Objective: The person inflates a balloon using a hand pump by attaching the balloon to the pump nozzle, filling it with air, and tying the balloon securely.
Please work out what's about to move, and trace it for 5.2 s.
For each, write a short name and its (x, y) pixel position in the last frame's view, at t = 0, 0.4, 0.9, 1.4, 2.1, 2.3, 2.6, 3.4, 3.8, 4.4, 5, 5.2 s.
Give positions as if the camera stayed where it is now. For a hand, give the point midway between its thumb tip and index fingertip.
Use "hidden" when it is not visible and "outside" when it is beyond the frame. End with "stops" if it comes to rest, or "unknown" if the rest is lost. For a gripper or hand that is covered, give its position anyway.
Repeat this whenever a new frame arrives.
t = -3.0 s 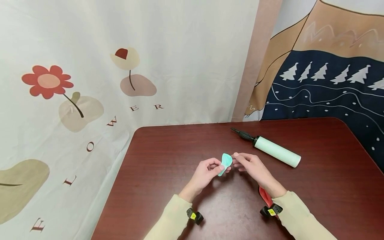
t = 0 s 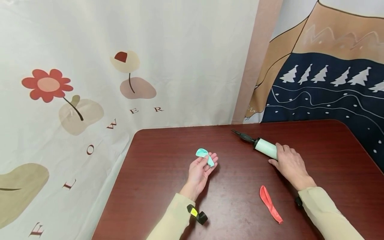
mint green balloon: (203, 154) (203, 154) (199, 147) (199, 144) (200, 143) (200, 143) (202, 143) (200, 144) (201, 138) (202, 138) stops
mint and black hand pump: (271, 149) (269, 155) (260, 166) (254, 182) (249, 180) (247, 178) (246, 177) (240, 175) (239, 174) stops
left hand: (204, 155) (204, 154) (199, 147) (199, 143) (202, 144) (202, 143) (203, 143) (207, 147) (204, 141) (203, 145) stops
right hand: (269, 153) (267, 158) (258, 172) (252, 188) (247, 186) (245, 184) (243, 182) (237, 180) (235, 178) stops

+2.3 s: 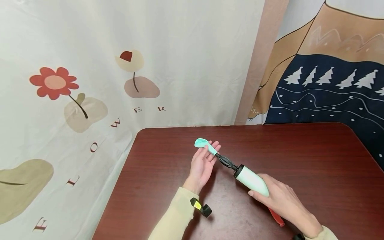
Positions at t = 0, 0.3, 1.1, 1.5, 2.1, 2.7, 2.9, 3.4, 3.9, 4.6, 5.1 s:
mint green balloon: (202, 143) (205, 143) (203, 144) (204, 138) (205, 138) (207, 137) (206, 137) (206, 136) (207, 136) (202, 137) (202, 139)
mint and black hand pump: (250, 179) (249, 178) (242, 176) (241, 175) stops
left hand: (204, 143) (205, 143) (210, 148) (207, 141) (206, 145) (203, 146) (204, 145) (204, 144) (205, 146) (209, 135) (210, 135)
right hand: (247, 185) (245, 184) (239, 181) (237, 179) (236, 178) (237, 177) (236, 177) stops

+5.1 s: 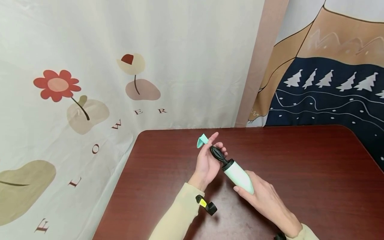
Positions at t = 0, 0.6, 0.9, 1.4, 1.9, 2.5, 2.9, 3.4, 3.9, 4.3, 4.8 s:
mint green balloon: (202, 141) (201, 142) (197, 146) (200, 141) (195, 142) (191, 127) (197, 139) (198, 138) (196, 142) (195, 143) (193, 143)
mint and black hand pump: (238, 176) (237, 177) (234, 180) (235, 176) (233, 179) (233, 182) (230, 174) (231, 174) (231, 176) stops
left hand: (210, 137) (208, 143) (204, 147) (205, 143) (200, 144) (196, 139) (202, 141) (202, 133) (202, 140) (195, 144) (196, 143)
right hand: (233, 180) (233, 181) (229, 184) (230, 181) (229, 184) (229, 187) (226, 181) (228, 180) (228, 182) stops

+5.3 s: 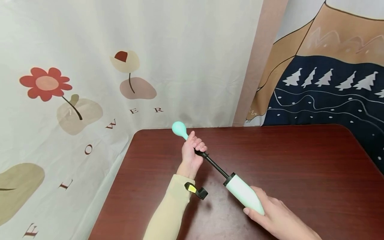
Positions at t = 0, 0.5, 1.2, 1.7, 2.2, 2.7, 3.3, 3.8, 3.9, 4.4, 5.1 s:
mint green balloon: (179, 129) (191, 132) (181, 124) (181, 126) (178, 123) (188, 134) (173, 126) (188, 130) (187, 131) (176, 126) (190, 129)
mint and black hand pump: (238, 188) (229, 177) (226, 182) (228, 181) (229, 184) (224, 179) (229, 187) (225, 178) (225, 179) (231, 187) (229, 179)
left hand: (187, 138) (200, 141) (189, 135) (189, 135) (187, 134) (197, 144) (181, 136) (197, 142) (197, 143) (183, 137) (200, 141)
right hand: (240, 200) (226, 182) (225, 189) (228, 190) (229, 193) (222, 184) (230, 197) (223, 183) (223, 185) (232, 199) (227, 185)

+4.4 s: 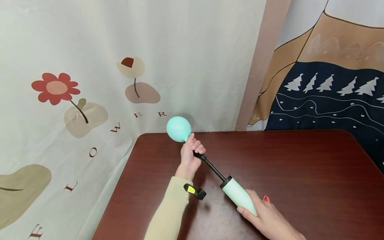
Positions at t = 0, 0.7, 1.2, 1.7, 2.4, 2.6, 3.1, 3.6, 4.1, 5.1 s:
mint green balloon: (179, 129) (193, 133) (179, 125) (190, 131) (173, 130) (176, 130) (185, 131) (176, 123) (172, 127) (172, 128)
mint and black hand pump: (233, 191) (231, 182) (235, 188) (227, 180) (232, 189) (232, 189) (227, 182) (226, 178) (230, 187) (231, 189)
left hand: (186, 140) (202, 145) (186, 137) (197, 145) (182, 140) (185, 140) (194, 145) (185, 137) (182, 138) (183, 139)
right hand: (235, 202) (229, 188) (236, 199) (224, 185) (235, 199) (236, 200) (224, 187) (225, 186) (231, 197) (234, 199)

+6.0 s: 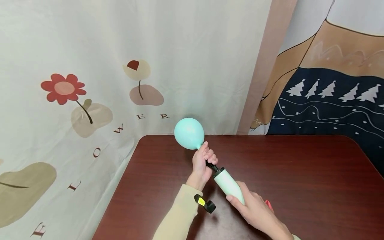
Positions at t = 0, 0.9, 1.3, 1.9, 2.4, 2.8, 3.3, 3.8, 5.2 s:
mint green balloon: (189, 133) (179, 128) (189, 135) (178, 129) (179, 136) (187, 138) (181, 135) (169, 134) (172, 131)
mint and black hand pump: (228, 185) (234, 194) (230, 187) (232, 190) (236, 197) (230, 188) (227, 187) (232, 197) (231, 190)
left hand: (200, 149) (188, 143) (201, 150) (189, 143) (190, 148) (199, 152) (192, 148) (180, 146) (184, 143)
right hand: (225, 191) (236, 204) (227, 193) (233, 199) (238, 207) (227, 194) (226, 194) (236, 207) (234, 200)

